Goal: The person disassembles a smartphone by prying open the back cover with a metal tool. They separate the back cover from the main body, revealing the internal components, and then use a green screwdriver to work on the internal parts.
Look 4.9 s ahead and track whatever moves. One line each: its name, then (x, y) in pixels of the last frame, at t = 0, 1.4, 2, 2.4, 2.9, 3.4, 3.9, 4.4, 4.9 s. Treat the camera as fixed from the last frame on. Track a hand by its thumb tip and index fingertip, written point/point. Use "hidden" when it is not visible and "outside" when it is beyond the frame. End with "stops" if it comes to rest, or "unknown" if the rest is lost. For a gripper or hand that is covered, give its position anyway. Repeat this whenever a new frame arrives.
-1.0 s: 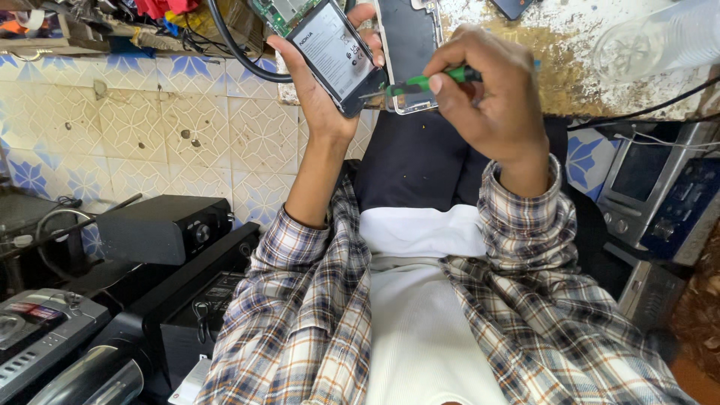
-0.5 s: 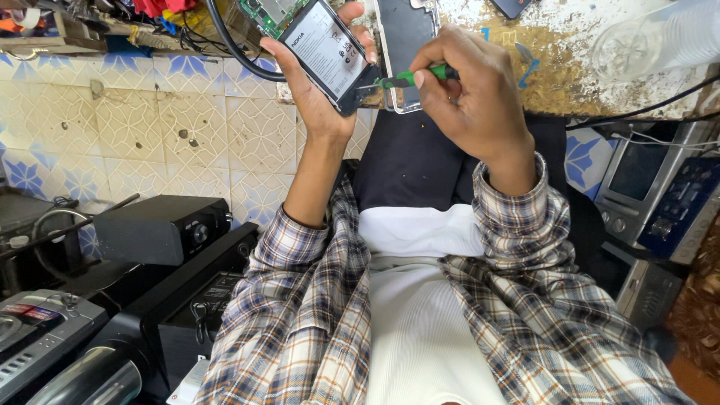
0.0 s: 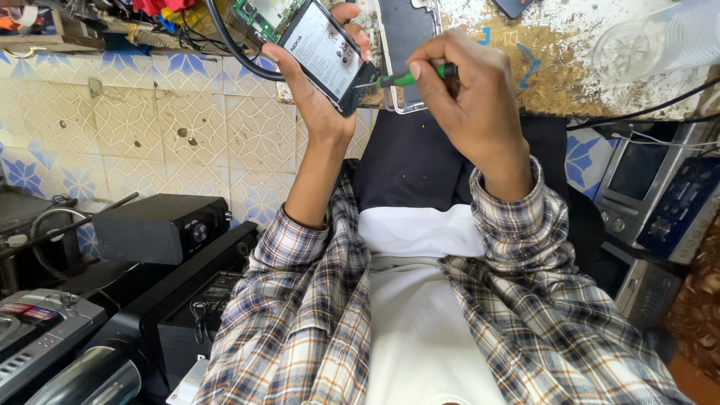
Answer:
opened smartphone with exposed battery: (314, 44) (300, 39) (303, 41) (302, 41) (304, 41) (302, 43) (308, 42) (307, 39) (344, 43)
green-handled screwdriver: (409, 77) (402, 86) (399, 82) (398, 84) (402, 76) (402, 74) (401, 83) (403, 76) (484, 14)
left hand: (270, 51)/(355, 14) (265, 54)/outside (267, 51)/outside (266, 49)/outside (258, 49)/outside (249, 47)/outside (267, 48)/outside (267, 47)/outside (332, 29)/outside
right hand: (415, 61)/(413, 71) (414, 67)/(412, 68) (405, 76)/(407, 61) (424, 63)/(414, 64) (412, 68)/(410, 63) (418, 72)/(412, 58) (420, 64)/(418, 67) (419, 71)/(420, 66) (507, 15)/(507, 9)

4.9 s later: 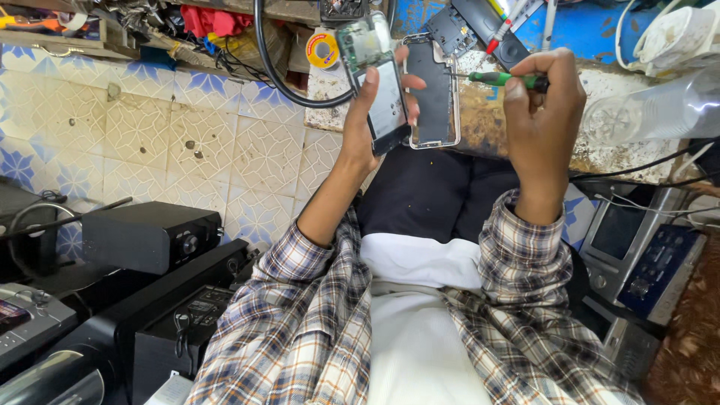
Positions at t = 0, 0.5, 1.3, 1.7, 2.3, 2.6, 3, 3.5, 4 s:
opened smartphone with exposed battery: (377, 85) (393, 96) (351, 80) (352, 81) (349, 78) stops
green-handled screwdriver: (498, 79) (479, 82) (445, 116) (442, 116) (435, 124) stops
left hand: (371, 73)/(405, 50) (388, 78)/(430, 68) (319, 73)/(374, 33) (321, 72)/(375, 32) (326, 80)/(365, 30) (327, 81)/(363, 31) stops
right hand: (517, 82)/(517, 77) (494, 84)/(492, 81) (454, 111)/(459, 111) (450, 111)/(455, 112) (435, 130)/(430, 120) (433, 132)/(431, 122) (446, 117)/(445, 107) (447, 119)/(440, 106) (449, 113)/(443, 112)

